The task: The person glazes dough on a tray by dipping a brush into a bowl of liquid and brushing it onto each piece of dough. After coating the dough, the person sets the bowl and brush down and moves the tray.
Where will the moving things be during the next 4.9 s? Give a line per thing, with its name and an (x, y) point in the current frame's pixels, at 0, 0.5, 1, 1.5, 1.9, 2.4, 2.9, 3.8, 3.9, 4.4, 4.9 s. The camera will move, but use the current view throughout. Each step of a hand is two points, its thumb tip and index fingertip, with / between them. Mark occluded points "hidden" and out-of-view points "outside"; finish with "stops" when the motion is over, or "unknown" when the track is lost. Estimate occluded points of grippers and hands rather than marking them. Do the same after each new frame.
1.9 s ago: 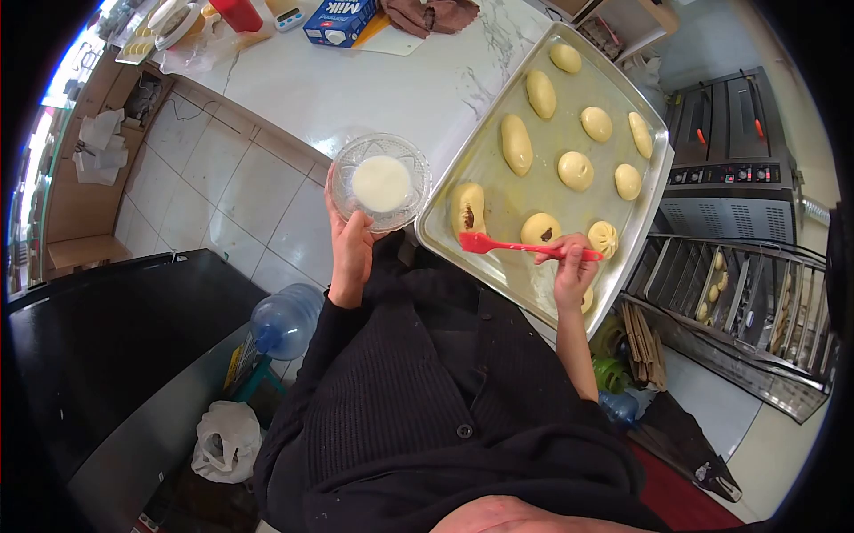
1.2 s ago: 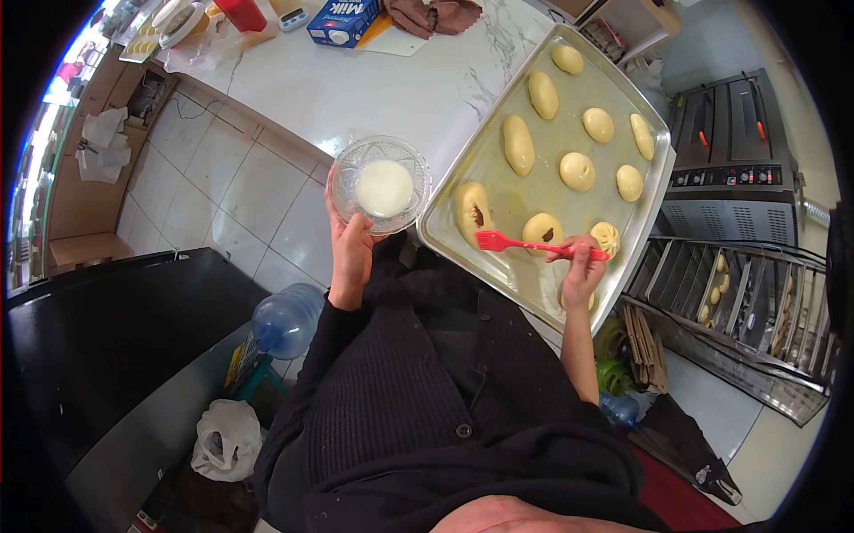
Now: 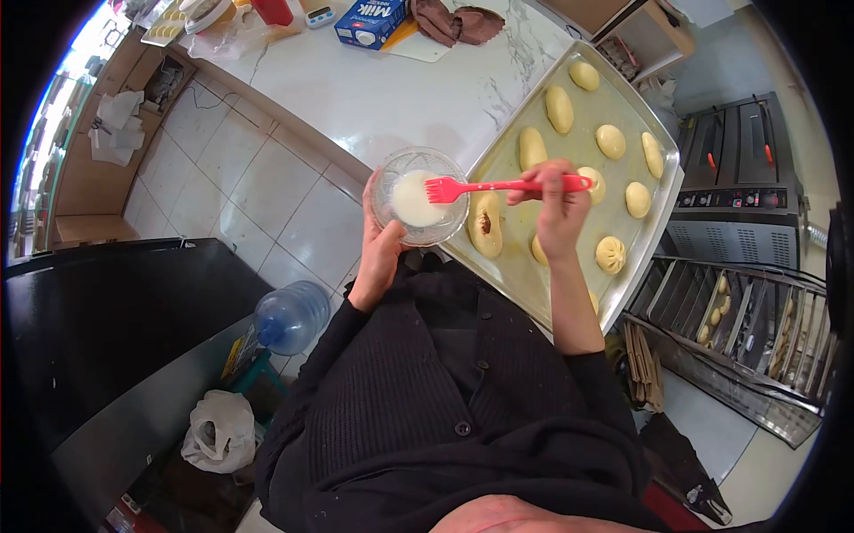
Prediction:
clear glass bowl: (420, 196) (399, 195) (376, 200) (374, 197) (372, 194) (403, 192) (428, 197) (401, 183) (401, 183) (411, 171) (467, 175)
red silicone pastry brush: (508, 185) (537, 185) (491, 179) (477, 177) (510, 150) (550, 156) (535, 178) (545, 187) (533, 188) (563, 241) (580, 288)
left hand: (402, 229)/(380, 171) (386, 229)/(359, 173) (363, 233)/(330, 183) unknown
right hand: (555, 172)/(539, 178) (593, 149)/(573, 165) (490, 150)/(493, 166) (468, 146)/(478, 161) (508, 115)/(512, 133) (602, 128)/(580, 140) (598, 158)/(574, 169) (589, 172)/(570, 180) (581, 170)/(562, 180) (611, 237)/(593, 242) (629, 311)/(607, 308)

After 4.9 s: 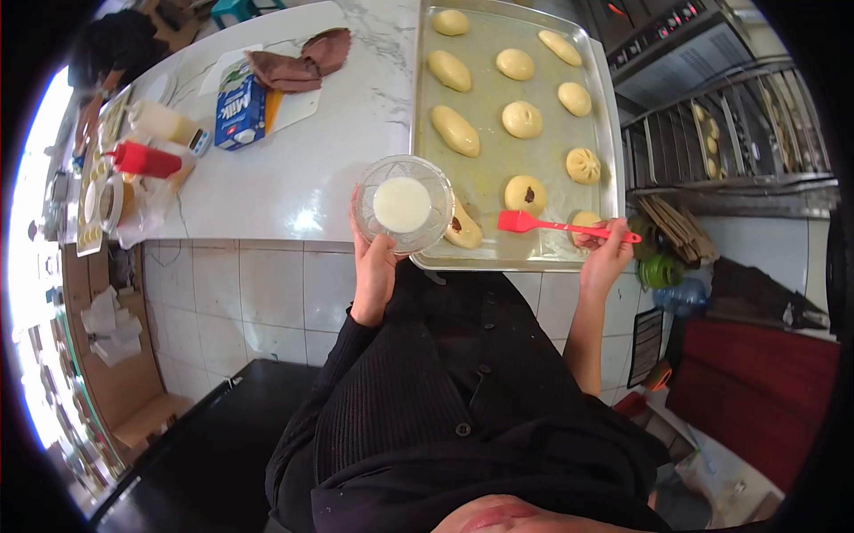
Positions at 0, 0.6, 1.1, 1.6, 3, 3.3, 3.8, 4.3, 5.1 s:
clear glass bowl: (403, 204) (454, 215) (437, 184) (456, 196) (415, 181) (431, 186) (482, 205) (442, 200) (433, 202)
red silicone pastry brush: (568, 228) (564, 222) (591, 215) (592, 204) (568, 235) (613, 229) (571, 199) (575, 174) (565, 148)
left hand: (391, 241)/(361, 189) (429, 241)/(418, 182) (428, 218)/(392, 172) (459, 234)/(409, 192) (407, 215)/(370, 169) (420, 219)/(387, 170) (464, 239)/(444, 180) (438, 237)/(395, 190) unknown
right hand: (626, 220)/(604, 230) (627, 220)/(603, 231) (633, 209)/(620, 215) (626, 194)/(614, 202) (591, 248)/(583, 248) (649, 248)/(631, 239) (612, 185)/(594, 194) (606, 144)/(592, 159) (579, 113)/(572, 130)

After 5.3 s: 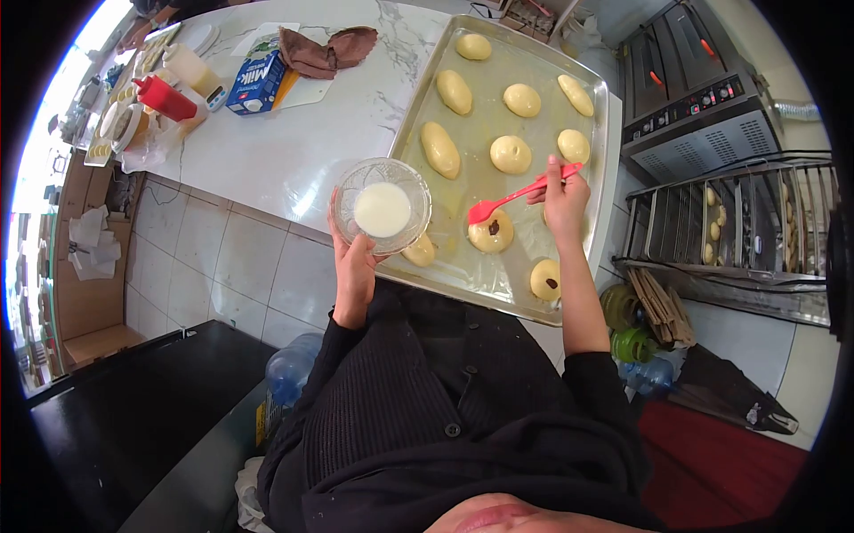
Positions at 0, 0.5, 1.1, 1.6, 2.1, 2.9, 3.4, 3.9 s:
clear glass bowl: (382, 207) (386, 200) (391, 198) (392, 202) (400, 201) (479, 237) (497, 233) (494, 220)
red silicone pastry brush: (526, 191) (549, 205) (520, 279) (507, 290) (537, 283) (573, 278) (604, 292) (600, 289)
left hand: (372, 240)/(336, 192) (371, 234)/(345, 181) (372, 230)/(356, 175) (371, 230)/(354, 175) (377, 230)/(363, 175) (452, 256)/(454, 199) (473, 252)/(473, 194) (469, 240)/(468, 182)
right hand: (554, 158)/(543, 174) (589, 182)/(575, 191) (507, 317)/(526, 305) (492, 319)/(510, 311) (548, 299)/(545, 301) (623, 291)/(592, 294) (654, 300)/(631, 307) (646, 293)/(623, 299)

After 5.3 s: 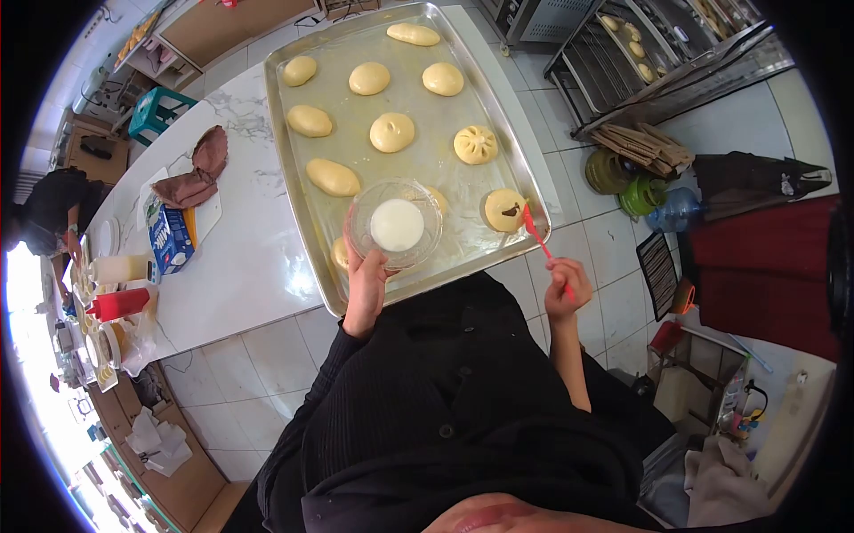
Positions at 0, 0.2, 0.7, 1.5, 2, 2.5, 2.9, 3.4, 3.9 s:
clear glass bowl: (395, 224) (388, 227) (411, 233) (392, 223) (390, 221) (393, 221) (387, 219) (409, 224) (388, 227)
red silicone pastry brush: (547, 252) (532, 270) (492, 240) (551, 250) (554, 249) (526, 262) (566, 247) (502, 237) (548, 195)
left hand: (384, 256)/(354, 207) (376, 262)/(349, 211) (396, 265)/(370, 213) (381, 256)/(352, 209) (379, 255)/(351, 207) (382, 251)/(351, 205) (376, 252)/(346, 205) (395, 260)/(370, 205) (379, 257)/(346, 212)
right hand: (555, 268)/(555, 268) (542, 288)/(539, 287) (552, 230)/(529, 245) (591, 256)/(574, 264) (590, 250)/(575, 257) (548, 276)/(543, 280) (587, 258)/(575, 262) (563, 227)/(537, 244) (605, 176)/(584, 196)

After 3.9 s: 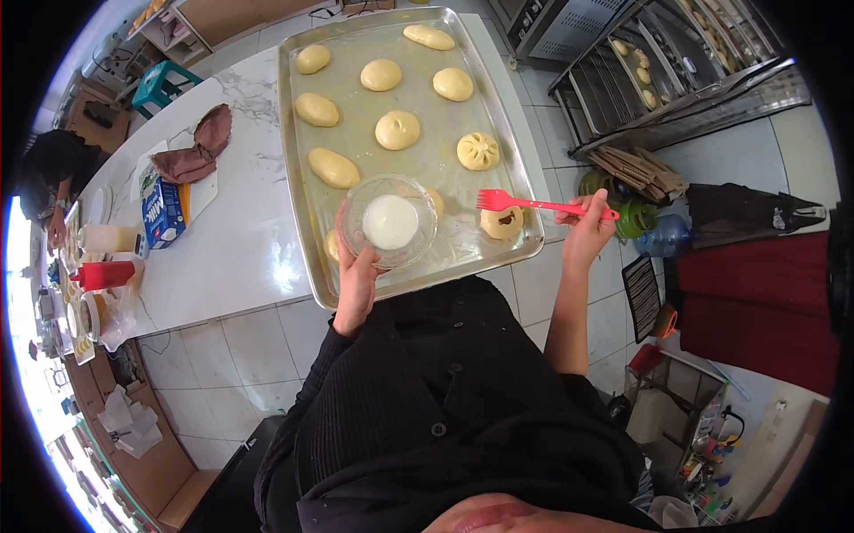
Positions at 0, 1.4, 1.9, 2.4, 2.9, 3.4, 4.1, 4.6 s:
clear glass bowl: (388, 221) (249, 257) (222, 258) (231, 247) stops
red silicone pastry brush: (547, 205) (263, 230) (231, 253) (228, 244) stops
left hand: (376, 250)/(347, 203) (253, 288)/(223, 261) (223, 281)/(204, 265) (225, 270)/(214, 261) (258, 276)/(214, 291) (630, 172)/(628, 143) (563, 70)/(545, 72) (515, 38)/(504, 47)
right hand: (604, 192)/(582, 210) (302, 206)/(293, 219) (251, 256)/(254, 254) (248, 251)/(254, 244) (503, 206)/(508, 189) (685, 243)/(684, 241) (671, 91)/(668, 90) outside

